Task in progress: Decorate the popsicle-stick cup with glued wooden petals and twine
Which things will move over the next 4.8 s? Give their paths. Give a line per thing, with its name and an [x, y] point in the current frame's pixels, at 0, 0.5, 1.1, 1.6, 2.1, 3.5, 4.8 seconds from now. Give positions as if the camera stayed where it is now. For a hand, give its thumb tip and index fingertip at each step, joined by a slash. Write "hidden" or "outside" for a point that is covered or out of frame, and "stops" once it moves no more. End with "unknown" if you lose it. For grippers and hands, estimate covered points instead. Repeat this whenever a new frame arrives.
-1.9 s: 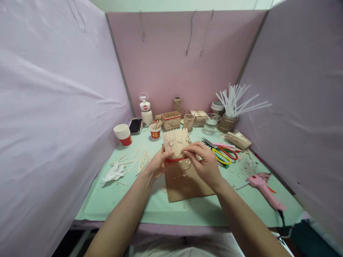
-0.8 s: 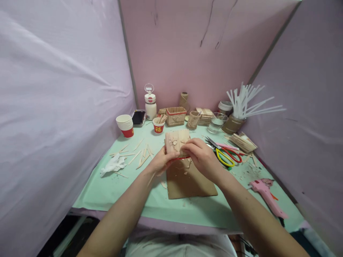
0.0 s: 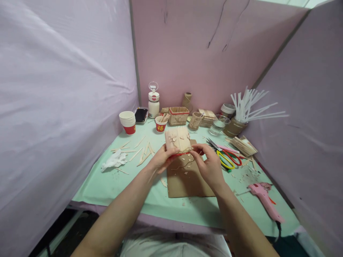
short piece of jute twine: [189, 156] [192, 155] [185, 146] [184, 145] [185, 145] [189, 158] [186, 162]
right hand: [192, 150]/[191, 149] [193, 148]/[192, 142] [193, 153]/[186, 151] [186, 156]/[184, 151] [190, 153]/[185, 147] [191, 154]/[193, 151] [190, 161]/[187, 164]

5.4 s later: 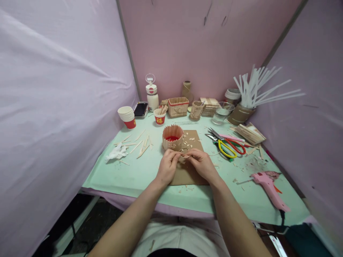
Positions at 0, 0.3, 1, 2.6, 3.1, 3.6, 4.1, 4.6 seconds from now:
round popsicle-stick cup with red base: [173, 138] [173, 138] [173, 138] [173, 138] [173, 138] [175, 138] [187, 133] [186, 131]
short piece of jute twine: [182, 156] [182, 157] [183, 154] [182, 153] [182, 153] [185, 146] [186, 121] [190, 125]
left hand: [179, 154]/[183, 154] [174, 154]/[175, 156] [180, 155]/[183, 156] unknown
right hand: [186, 156]/[183, 158] [188, 154]/[185, 157] [187, 154]/[185, 156] [187, 149]/[189, 154] [185, 149]/[186, 154] [190, 146]/[188, 148] [183, 117]/[176, 112] [199, 132]/[197, 126]

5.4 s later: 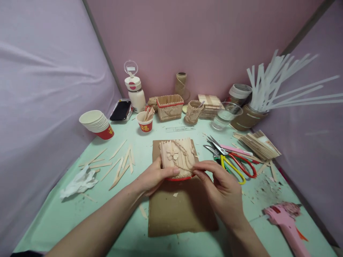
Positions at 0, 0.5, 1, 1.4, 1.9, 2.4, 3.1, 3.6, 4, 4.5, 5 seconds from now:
round popsicle-stick cup with red base: [177, 158] [178, 159] [182, 159] [182, 160] [181, 159] [181, 160] [182, 162] [182, 163] [184, 166] [185, 167] [184, 170]
short piece of jute twine: [182, 156] [183, 156] [183, 156] [183, 158] [181, 157] [181, 158] [182, 160] [185, 161] [186, 164] [186, 165] [185, 168]
left hand: [182, 171]/[183, 156] [181, 170]/[184, 157] [178, 166]/[181, 156] [181, 171]/[182, 156] [184, 171]/[179, 153] [185, 172]/[180, 155] [187, 177]/[179, 155] [189, 175]/[178, 155] [191, 174]/[182, 159] [190, 176]/[183, 160] [189, 183]/[186, 161]
right hand: [197, 171]/[194, 167] [198, 172]/[190, 169] [200, 174]/[190, 170] [200, 175]/[189, 173] [191, 179]/[186, 174] [189, 179]/[183, 175] [193, 181]/[185, 179] [192, 179]/[189, 180] [192, 183]/[189, 186] stops

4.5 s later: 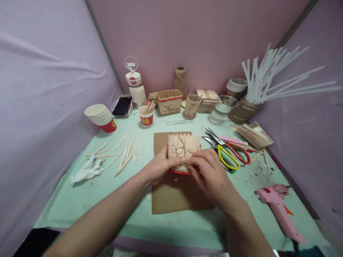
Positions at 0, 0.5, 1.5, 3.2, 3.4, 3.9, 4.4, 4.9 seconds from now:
round popsicle-stick cup with red base: [184, 152] [183, 154] [181, 156] [171, 145] stops
short piece of jute twine: [185, 150] [184, 152] [184, 149] [170, 138] stops
pink hot glue gun: [277, 208] [277, 208] [277, 208] hidden [217, 196] [214, 193] [213, 195] [216, 195]
left hand: [188, 158]/[182, 147] [187, 163]/[185, 147] [189, 158]/[185, 146] [176, 147]/[165, 134] [177, 148]/[167, 135] stops

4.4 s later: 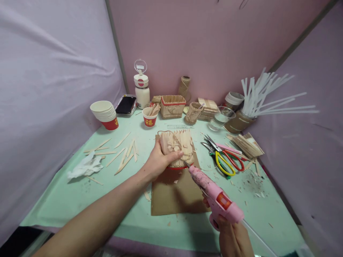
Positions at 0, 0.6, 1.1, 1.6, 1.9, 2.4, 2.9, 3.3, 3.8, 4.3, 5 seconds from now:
round popsicle-stick cup with red base: [177, 148] [177, 149] [177, 149] [177, 149] [177, 150] [181, 152] stops
short piece of jute twine: [177, 141] [177, 142] [177, 142] [176, 141] [176, 142] [179, 145] [188, 145] [184, 145] [184, 149] stops
pink hot glue gun: [215, 196] [219, 196] [221, 195] [221, 194] [221, 190] [266, 202] [272, 210] stops
left hand: [183, 151]/[172, 140] [184, 151]/[173, 139] [184, 151]/[171, 139] [183, 152]/[171, 139] [184, 153]/[171, 139] [184, 152]/[181, 144] [186, 154]/[185, 148] [184, 152]/[184, 146] [185, 152]/[185, 148] [183, 151]/[182, 147] [182, 150]/[181, 147]
right hand: [212, 203]/[197, 178] [219, 210]/[201, 177] [223, 208]/[210, 183] [228, 204]/[203, 174] [224, 202]/[206, 177] [262, 202]/[265, 204] [225, 176]/[222, 165] [197, 160]/[193, 157] [197, 162]/[191, 159] [198, 164]/[193, 163] [199, 166]/[191, 164]

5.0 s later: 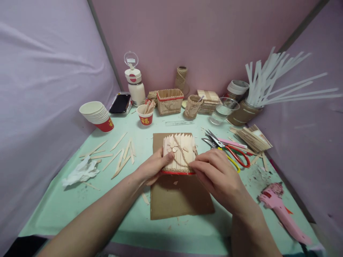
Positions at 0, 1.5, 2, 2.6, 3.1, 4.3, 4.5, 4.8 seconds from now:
short piece of jute twine: [181, 150] [179, 146] [182, 146] [184, 147] [179, 146] [186, 156] stops
left hand: [178, 152]/[179, 146] [179, 158]/[175, 141] [179, 159]/[175, 140] [183, 164]/[173, 139] [180, 163]/[169, 135] [187, 175]/[175, 139] stops
right hand: [198, 168]/[189, 167] [200, 171]/[189, 163] [201, 169]/[195, 160] [197, 165]/[195, 162] [219, 169]/[218, 159] [201, 171]/[198, 171] [203, 171]/[199, 173] [204, 173]/[200, 175]

